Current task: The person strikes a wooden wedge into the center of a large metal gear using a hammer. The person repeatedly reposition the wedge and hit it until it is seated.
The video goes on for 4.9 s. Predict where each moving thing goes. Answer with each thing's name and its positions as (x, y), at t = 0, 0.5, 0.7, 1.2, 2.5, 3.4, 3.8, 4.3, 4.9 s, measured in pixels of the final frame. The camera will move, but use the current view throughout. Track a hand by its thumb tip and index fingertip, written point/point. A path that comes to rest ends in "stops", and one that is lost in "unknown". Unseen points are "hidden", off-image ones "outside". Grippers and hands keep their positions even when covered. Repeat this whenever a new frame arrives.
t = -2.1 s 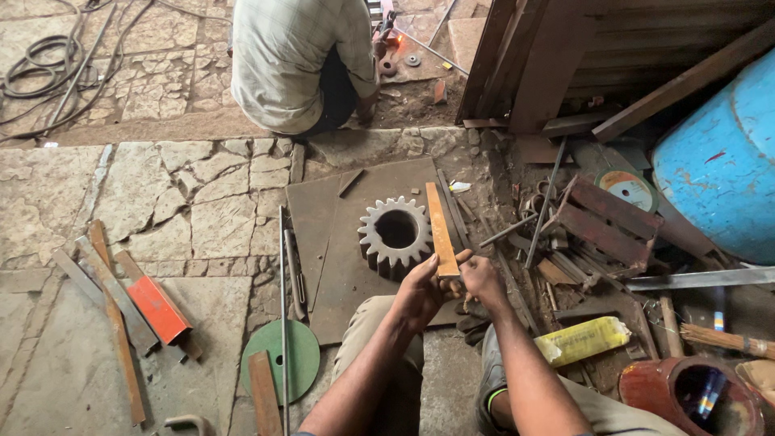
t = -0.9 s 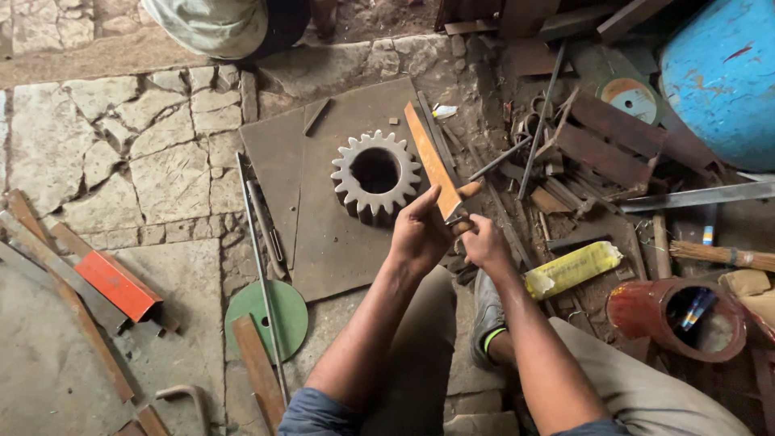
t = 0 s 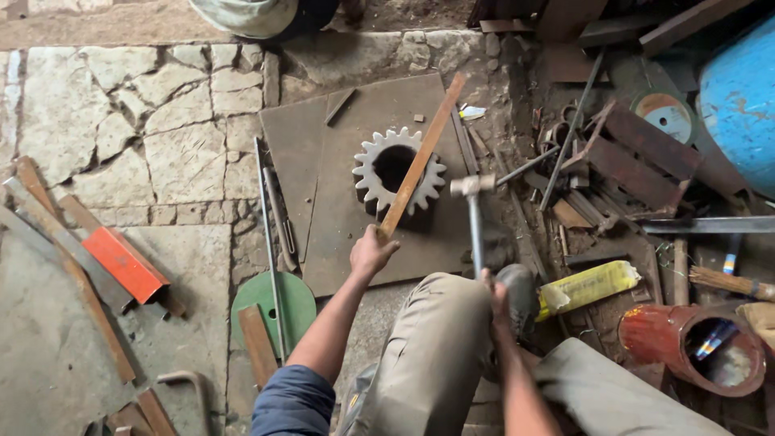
rusty flat metal bar: (419, 163) (422, 151) (416, 161) (419, 185) (448, 167) (421, 202) (433, 180) (406, 238) (406, 232)
metal-handled hammer: (475, 224) (441, 202) (456, 197) (446, 209) (459, 250) (478, 211) (473, 198) (534, 154) (464, 223)
left hand: (397, 243)/(382, 237) (402, 235)/(386, 230) (398, 241)/(382, 235) (410, 221)/(417, 206) (447, 184)/(469, 183) (410, 227)/(412, 232) (416, 226)/(415, 242) (386, 288)/(386, 304) (400, 249)/(407, 249)
right hand: (481, 277)/(476, 285) (458, 242)/(463, 240) (471, 239)/(471, 244) (460, 249)/(456, 264) (465, 260)/(461, 275) (492, 257)/(484, 277) (494, 242)/(486, 246) (524, 223)/(505, 215) (480, 262)/(478, 273)

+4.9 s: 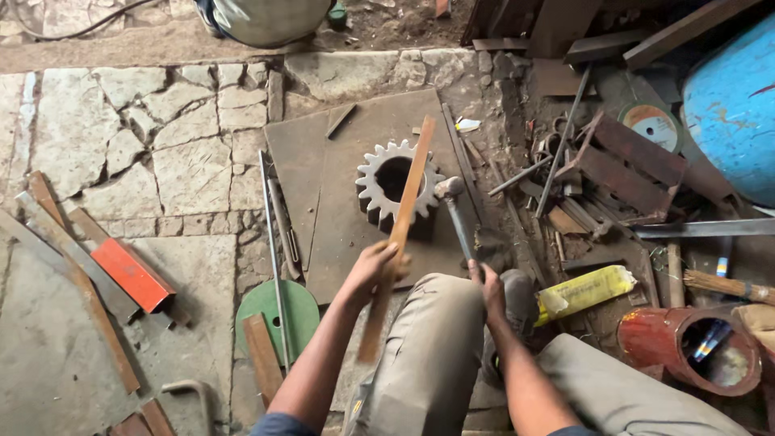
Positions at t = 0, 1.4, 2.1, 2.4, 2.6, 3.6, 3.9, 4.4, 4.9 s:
rusty flat metal bar: (401, 230) (438, 158) (438, 158) (409, 197) (404, 179) (362, 256) (359, 253) outside (387, 210)
metal-handled hammer: (458, 222) (464, 248) (468, 218) (469, 203) (556, 141) (554, 49) (477, 158) (456, 203) (458, 211)
left hand: (394, 247)/(401, 247) (429, 167)/(468, 209) (437, 173)/(490, 160) (405, 209)/(415, 220) (384, 244)/(375, 242) (327, 305)/(325, 294) (325, 308)/(323, 290) (404, 180)/(393, 157) (375, 254)/(372, 266)
right hand: (472, 260)/(471, 271) (464, 254)/(464, 263) (460, 256)/(461, 263) (487, 245)/(479, 262) (543, 214)/(520, 227) (515, 145)/(499, 151) (473, 206)/(473, 216) (462, 240)/(472, 241) (466, 254)/(475, 248)

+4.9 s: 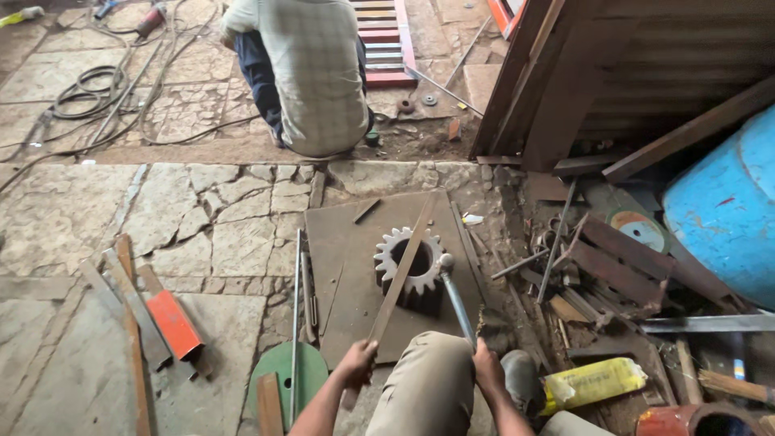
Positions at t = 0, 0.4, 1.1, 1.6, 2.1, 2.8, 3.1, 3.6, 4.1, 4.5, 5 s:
rusty flat metal bar: (394, 294) (394, 276) (424, 238) (428, 232) (429, 215) (405, 278) (395, 314) (390, 310) (411, 271) (396, 317) (392, 310)
metal-handled hammer: (457, 299) (452, 294) (456, 322) (461, 332) (458, 329) (472, 267) (504, 245) (449, 295) (458, 286) (511, 241) (463, 290)
left hand: (380, 335)/(376, 347) (382, 317)/(380, 318) (422, 279)/(441, 280) (431, 273)/(446, 275) (432, 243)/(448, 247) (389, 333)/(384, 335) (374, 379)/(371, 383) (372, 365)/(371, 353) (384, 337)/(390, 312) (348, 408)/(361, 376) (360, 402)/(351, 372)
right hand: (464, 341)/(474, 336) (463, 340)/(470, 339) (461, 349)/(466, 342) (458, 350)/(466, 345) (451, 340)/(463, 346) (480, 316)/(475, 331) (490, 297)/(476, 290) (462, 333)/(463, 348) (474, 332)/(464, 354) (494, 299)/(484, 303) (472, 329)/(470, 352)

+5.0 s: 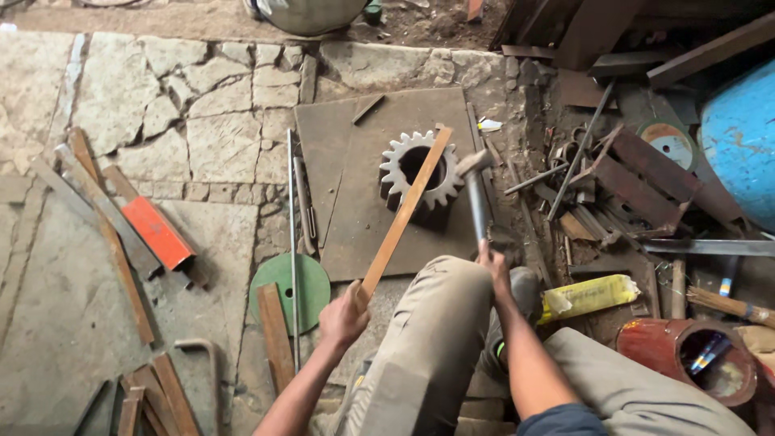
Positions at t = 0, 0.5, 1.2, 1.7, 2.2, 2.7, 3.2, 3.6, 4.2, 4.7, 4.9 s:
rusty flat metal bar: (401, 220) (459, 151) (456, 159) (422, 201) (421, 204) (476, 149) (480, 127) (475, 127) (445, 146) (447, 147) (436, 161)
metal-handled hammer: (477, 200) (476, 222) (475, 251) (543, 161) (470, 204) (458, 191) (455, 189) (457, 185) (584, 165) (477, 190) (468, 207)
left hand: (367, 311)/(357, 283) (456, 195)/(486, 197) (449, 189)/(469, 193) (393, 276)/(397, 282) (388, 271)/(390, 276) (470, 194)/(501, 198) (486, 170)/(507, 180) (476, 164)/(525, 165) (420, 217)/(423, 229) (419, 217)/(423, 230) (402, 231)/(408, 243)
right hand: (484, 241)/(479, 263) (471, 255)/(473, 263) (480, 257)/(476, 270) (522, 223)/(505, 223) (481, 243)/(480, 259) (476, 259)/(473, 268) (473, 259)/(469, 272) (478, 255)/(472, 271) (546, 229)/(523, 221) (490, 240)/(485, 250) (484, 252)/(481, 265)

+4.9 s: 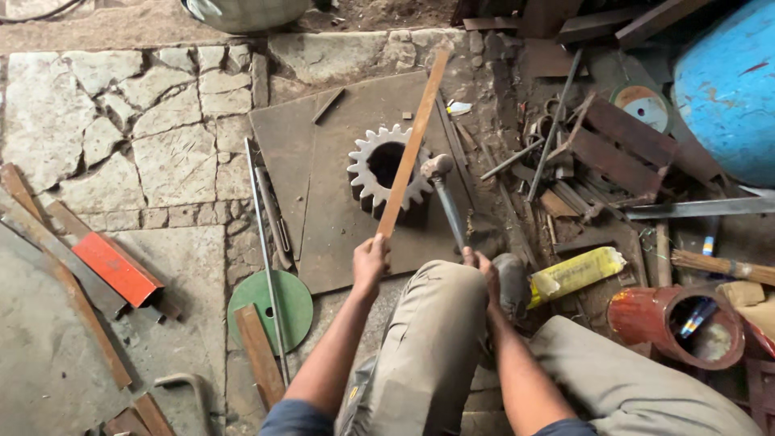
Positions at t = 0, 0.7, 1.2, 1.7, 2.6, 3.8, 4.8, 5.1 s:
rusty flat metal bar: (408, 157) (436, 136) (437, 130) (399, 167) (345, 242) (146, 247) (35, 292) (35, 292)
metal-handled hammer: (447, 202) (421, 186) (423, 178) (590, 101) (555, 40) (428, 181) stops
grey flat steel bar: (260, 355) (260, 355) (260, 355) (260, 355) (260, 355) (260, 355) (242, 324) (240, 331)
left hand: (380, 235)/(388, 246) (444, 183)/(462, 187) (443, 166)/(500, 155) (375, 238)/(368, 234) (290, 323)/(287, 306) (188, 341)/(168, 348) (267, 334)/(230, 335) (263, 337)/(242, 339)
right hand: (467, 248)/(466, 260) (456, 257)/(453, 273) (461, 254)/(458, 273) (539, 182)/(518, 194) (518, 145)/(498, 151) (437, 236)/(442, 226) (448, 239)/(445, 238) (444, 238)/(449, 239)

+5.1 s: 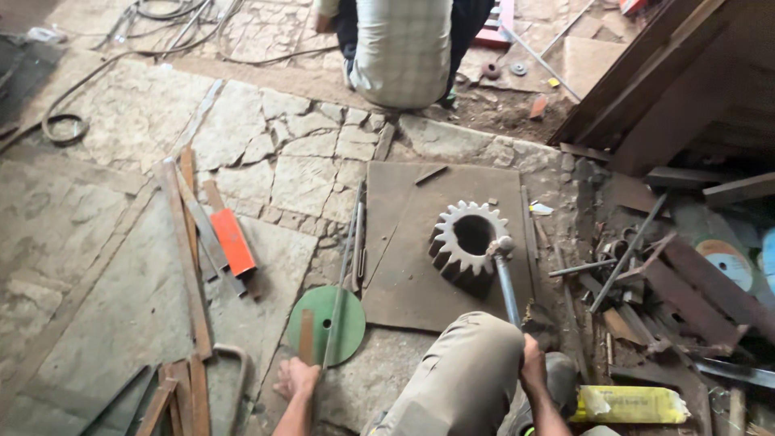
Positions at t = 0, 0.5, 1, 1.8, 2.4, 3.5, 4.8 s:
metal-handled hammer: (505, 281) (504, 284) (504, 286) (505, 290) (505, 289) (505, 312) (631, 246)
grey flat steel bar: (304, 351) (300, 336) (408, 252) (401, 271) (415, 247) (515, 206) (476, 247)
left hand: (318, 367)/(299, 362) (305, 330)/(309, 349) (416, 222)/(399, 212) (362, 320)/(359, 306) (380, 310)/(365, 309) (504, 235)/(521, 240) (435, 324)/(428, 303)
right hand: (511, 335)/(514, 339) (509, 326)/(511, 334) (512, 327)/(512, 338) (509, 335)/(510, 342) (509, 332)/(509, 342) (508, 333)/(506, 345) (591, 319)/(574, 317)

